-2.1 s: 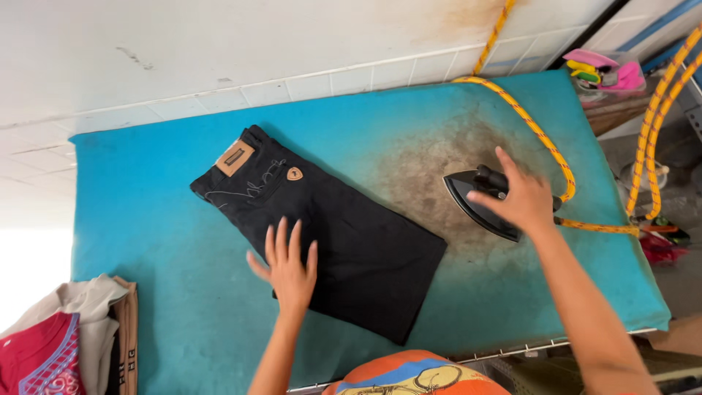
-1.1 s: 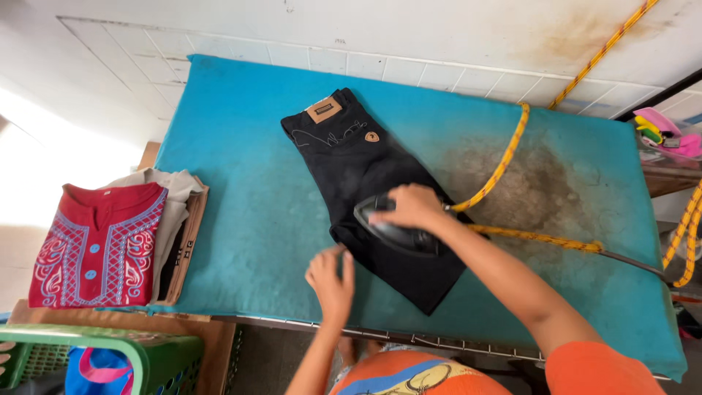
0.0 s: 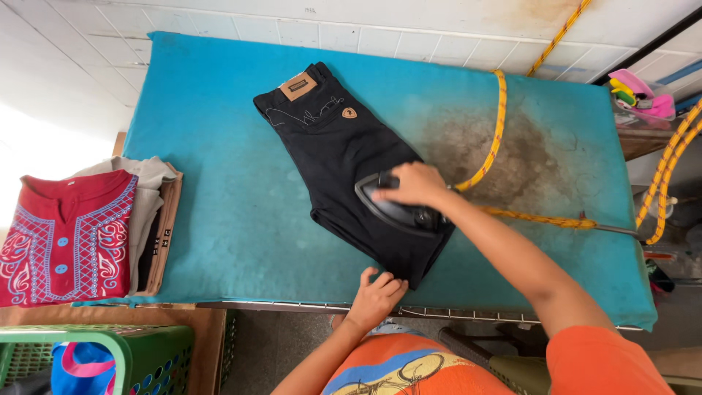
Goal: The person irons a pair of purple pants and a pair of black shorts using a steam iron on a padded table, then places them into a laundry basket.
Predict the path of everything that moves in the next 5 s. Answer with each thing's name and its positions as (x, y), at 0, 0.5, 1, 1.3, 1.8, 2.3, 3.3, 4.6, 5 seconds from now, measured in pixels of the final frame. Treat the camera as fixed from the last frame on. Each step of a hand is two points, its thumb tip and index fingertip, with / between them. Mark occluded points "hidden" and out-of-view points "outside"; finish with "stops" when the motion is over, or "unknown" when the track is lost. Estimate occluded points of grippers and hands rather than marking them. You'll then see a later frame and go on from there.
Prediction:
black shorts: (351, 176) (351, 176) (351, 176) (351, 176) (351, 176) (351, 176) (372, 185) (365, 117) (399, 173)
black steam iron with yellow hose: (400, 204) (427, 232) (352, 200) (350, 200) (390, 164) (453, 134) stops
left hand: (398, 291)/(407, 292) (319, 221)/(307, 224) (302, 224)/(301, 230) (297, 224)/(298, 230) (312, 223)/(305, 228) (308, 232)/(300, 222) (360, 240)/(363, 228) (321, 108)/(351, 106) (297, 206)/(299, 207)
right hand: (373, 205)/(396, 194) (409, 220)/(434, 222) (322, 189)/(348, 191) (314, 192)/(341, 187) (362, 154)/(389, 155) (439, 119)/(459, 106) (483, 168)/(469, 170) (398, 171)/(384, 141) (405, 272)/(391, 239)

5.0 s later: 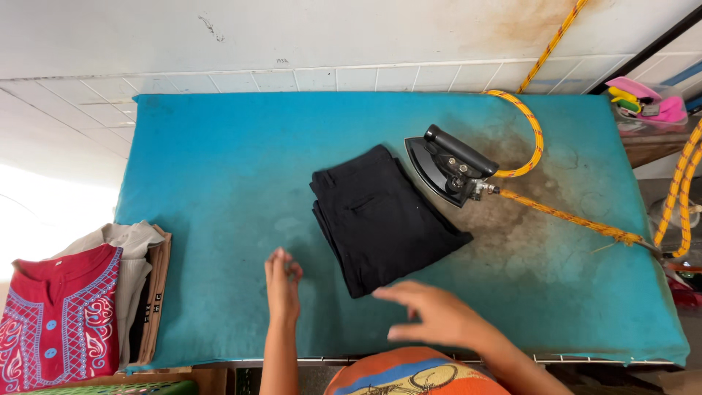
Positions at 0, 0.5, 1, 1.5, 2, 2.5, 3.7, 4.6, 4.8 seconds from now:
black shorts: (382, 222) (378, 223) (381, 232) (397, 234) (420, 282) (409, 280) (381, 252) stops
black steam iron with yellow hose: (448, 166) (448, 166) (448, 166) (448, 166) (448, 166) (448, 166) (448, 166) (361, 232) (388, 288)
left hand: (285, 258)/(288, 256) (354, 299)/(353, 306) (323, 226)/(305, 227) (354, 216)/(344, 211) outside (453, 386)/(446, 372) (379, 313)/(360, 289) (368, 339)/(355, 340) (318, 355)/(309, 361)
right hand: (394, 332)/(379, 293) (460, 238)/(466, 238) (441, 247)/(451, 239) (455, 241)/(472, 231) (464, 254)/(477, 249) (445, 257)/(439, 267) (424, 221)/(446, 182) (331, 249)/(367, 237) (368, 322)/(399, 304)

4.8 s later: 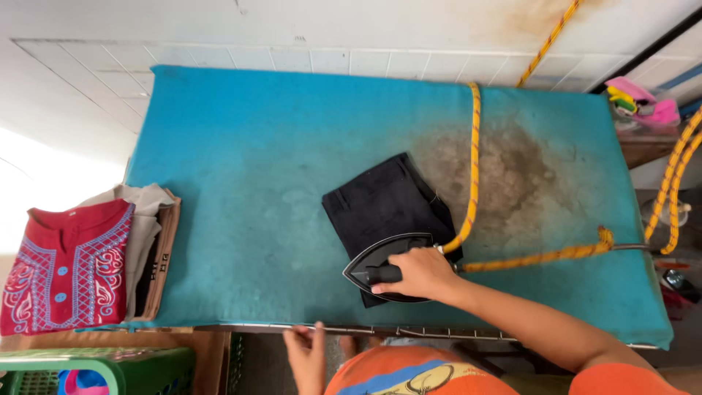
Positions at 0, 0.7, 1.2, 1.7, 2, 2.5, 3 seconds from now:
black shorts: (388, 222) (396, 235) (409, 275) outside outside outside outside
black steam iron with yellow hose: (393, 270) (488, 192) (497, 189) stops
left hand: (319, 335)/(309, 340) (374, 283)/(359, 281) (370, 292)/(359, 281) outside outside outside outside
right hand: (373, 296)/(404, 282) (481, 175)/(511, 173) (446, 291)/(456, 292) outside outside outside outside

